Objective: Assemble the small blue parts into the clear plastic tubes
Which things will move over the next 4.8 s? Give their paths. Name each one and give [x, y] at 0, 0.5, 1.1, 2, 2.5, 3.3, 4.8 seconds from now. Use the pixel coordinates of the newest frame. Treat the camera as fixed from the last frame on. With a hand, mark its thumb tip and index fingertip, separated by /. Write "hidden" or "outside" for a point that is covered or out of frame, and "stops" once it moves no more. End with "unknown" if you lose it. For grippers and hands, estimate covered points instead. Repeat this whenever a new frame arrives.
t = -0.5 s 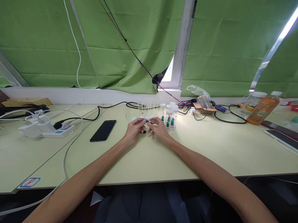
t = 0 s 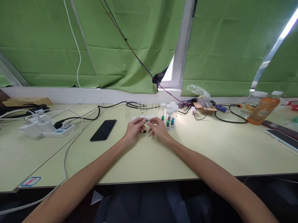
left hand: [147, 120]/[146, 121] [148, 120]/[147, 121] [147, 120]/[147, 120] [146, 117]/[144, 126] [145, 119]/[141, 129] stops
right hand: [147, 121]/[150, 121] [149, 119]/[150, 122] [149, 118]/[149, 122] [147, 120]/[150, 123] [146, 121]/[148, 126] stops

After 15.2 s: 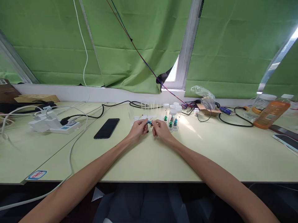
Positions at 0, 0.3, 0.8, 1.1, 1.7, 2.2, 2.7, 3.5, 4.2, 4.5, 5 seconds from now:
small blue part on a thin stick: [149, 123] [149, 122] [149, 122] [151, 123] [151, 123] [152, 129] stops
left hand: [149, 118]/[145, 128] [149, 118]/[145, 129] [149, 117]/[146, 127] [152, 119]/[149, 124] [151, 121]/[148, 125] [154, 128]/[151, 131] [153, 129]/[151, 131] [153, 124]/[150, 128] [147, 118]/[147, 126] [148, 119]/[148, 126] [144, 116]/[145, 118]
right hand: [151, 120]/[152, 127] [151, 120]/[152, 127] [152, 120]/[151, 127] [152, 120]/[151, 126] [157, 116]/[157, 124] [158, 118]/[156, 120] [155, 124]/[153, 124] [156, 123]/[154, 124] [158, 124]/[153, 121] [157, 123]/[154, 119] [152, 122]/[152, 123]

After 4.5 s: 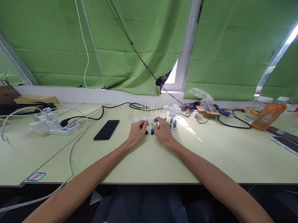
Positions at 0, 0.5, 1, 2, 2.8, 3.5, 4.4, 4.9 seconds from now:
small blue part on a thin stick: [152, 132] [152, 132] [152, 132] [152, 132] [152, 126] [156, 126] [154, 123] [150, 123]
clear plastic tube: [137, 118] hidden hidden [136, 120] [138, 122] [143, 124] stops
left hand: [148, 121]/[148, 128] [144, 118]/[144, 120] [136, 116]/[127, 111] [139, 119]/[138, 116] [140, 123]/[142, 118] [143, 126]/[147, 122] stops
right hand: [157, 125]/[153, 121] [152, 124]/[152, 124] [153, 124]/[151, 124] [154, 124]/[153, 125] [156, 119]/[154, 120] stops

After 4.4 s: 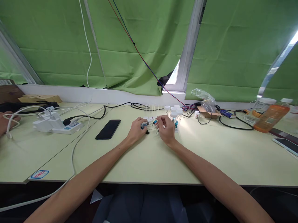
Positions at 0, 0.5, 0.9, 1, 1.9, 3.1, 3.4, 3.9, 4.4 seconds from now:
small blue part on a thin stick: [155, 123] [152, 123] [149, 123] [149, 123] [145, 123] [146, 124] [145, 124] stops
right hand: [159, 118]/[157, 120] [159, 118]/[158, 120] [159, 117]/[159, 120] [159, 117]/[158, 121] [156, 119]/[156, 122] [154, 121]/[156, 124] [153, 121]/[156, 125] [153, 122]/[155, 125] [156, 117]/[156, 124]

